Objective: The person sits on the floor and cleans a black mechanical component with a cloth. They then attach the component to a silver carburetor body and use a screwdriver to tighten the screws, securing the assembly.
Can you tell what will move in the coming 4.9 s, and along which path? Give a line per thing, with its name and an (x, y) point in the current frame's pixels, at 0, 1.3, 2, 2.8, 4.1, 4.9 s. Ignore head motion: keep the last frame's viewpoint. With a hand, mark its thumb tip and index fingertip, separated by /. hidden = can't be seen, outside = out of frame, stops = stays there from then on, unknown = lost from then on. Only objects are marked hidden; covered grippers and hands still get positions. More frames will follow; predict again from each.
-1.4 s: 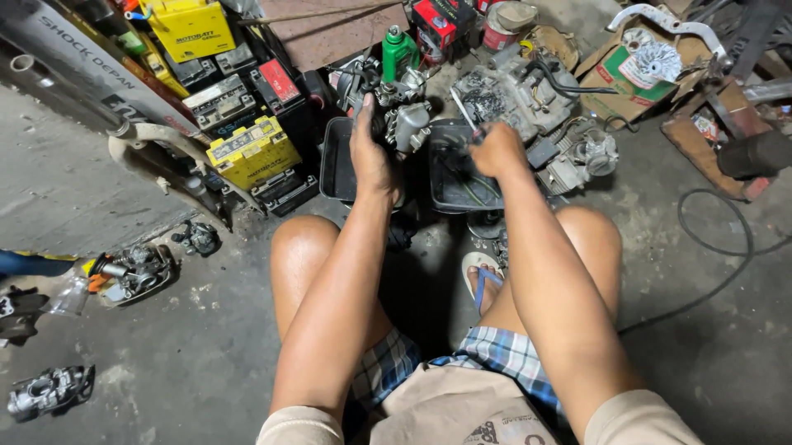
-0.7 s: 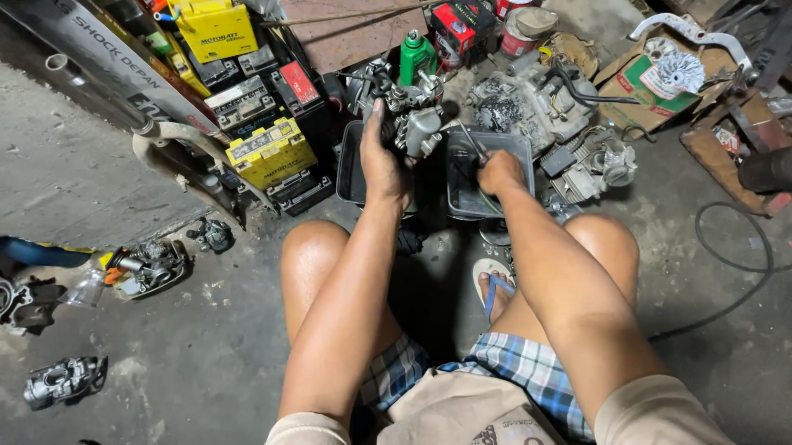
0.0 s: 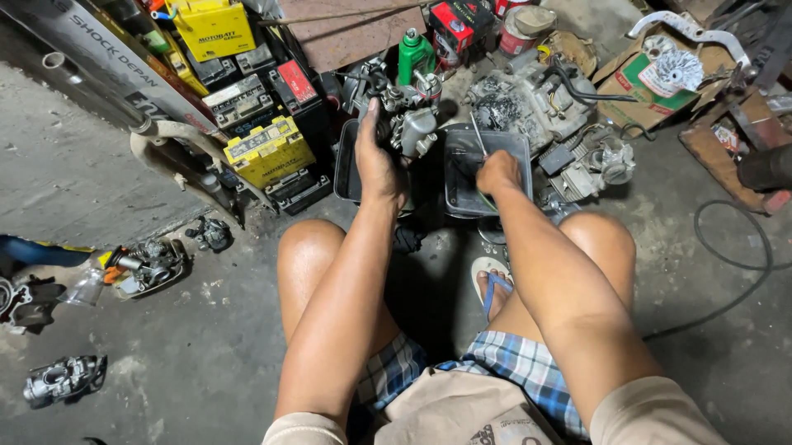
silver carburetor with black cap: (401, 116) (410, 121) (419, 118) (404, 117) (392, 110) (406, 115)
screwdriver with black and red handle: (488, 158) (510, 117) (499, 120) (503, 113) (505, 112) (486, 119)
left hand: (375, 98)/(379, 95) (368, 100)/(404, 98) (379, 108)/(402, 102) (353, 106)/(396, 90) (345, 95)/(386, 95) (371, 97)/(378, 99)
right hand: (484, 172)/(487, 170) (476, 117)/(476, 112) (466, 128)/(466, 121) (468, 112)/(477, 108) (472, 101)/(478, 102) (448, 113)/(461, 105)

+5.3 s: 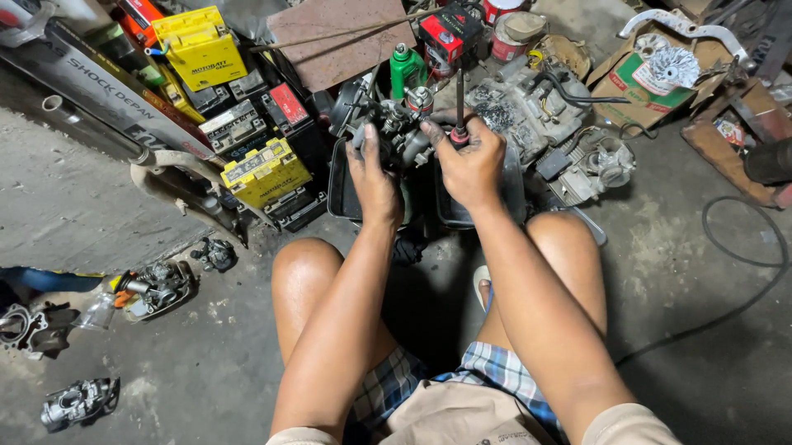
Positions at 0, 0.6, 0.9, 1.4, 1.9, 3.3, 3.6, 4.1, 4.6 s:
screwdriver with black and red handle: (459, 135) (458, 142) (465, 143) (465, 142) (469, 139) (465, 143) (466, 144) (455, 151) (456, 146)
left hand: (366, 124)/(354, 125) (371, 119)/(349, 129) (382, 127)/(355, 125) (385, 130)/(358, 122) (383, 132)/(355, 123) (373, 125)/(373, 126) (378, 127)/(379, 130) (367, 121)/(374, 128) (367, 120)/(373, 132)

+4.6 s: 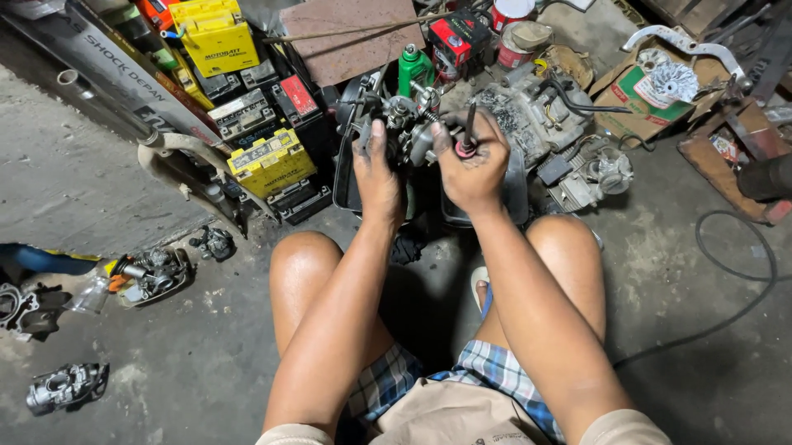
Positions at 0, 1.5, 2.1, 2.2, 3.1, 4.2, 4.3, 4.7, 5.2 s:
silver carburetor with black cap: (396, 117) (395, 120) (377, 122) (368, 120) (338, 122) (335, 119) (336, 119) (328, 121) (329, 123)
screwdriver with black and red handle: (467, 146) (466, 145) (469, 132) (470, 128) (444, 142) (448, 119) (450, 120) (441, 122) (440, 120)
left hand: (380, 116)/(384, 128) (375, 117)/(377, 122) (352, 106)/(357, 114) (343, 111)/(348, 122) (309, 113)/(327, 125) (318, 112)/(318, 126) (325, 108)/(323, 122) (319, 103)/(308, 127) (321, 108)/(309, 125)
right hand: (437, 125)/(444, 124) (440, 122)/(443, 126) (468, 124)/(464, 116) (460, 124)/(458, 110) (445, 162)/(446, 132) (488, 118)/(499, 108) (510, 108)/(501, 114) (506, 106)/(489, 120) (490, 112)/(486, 119)

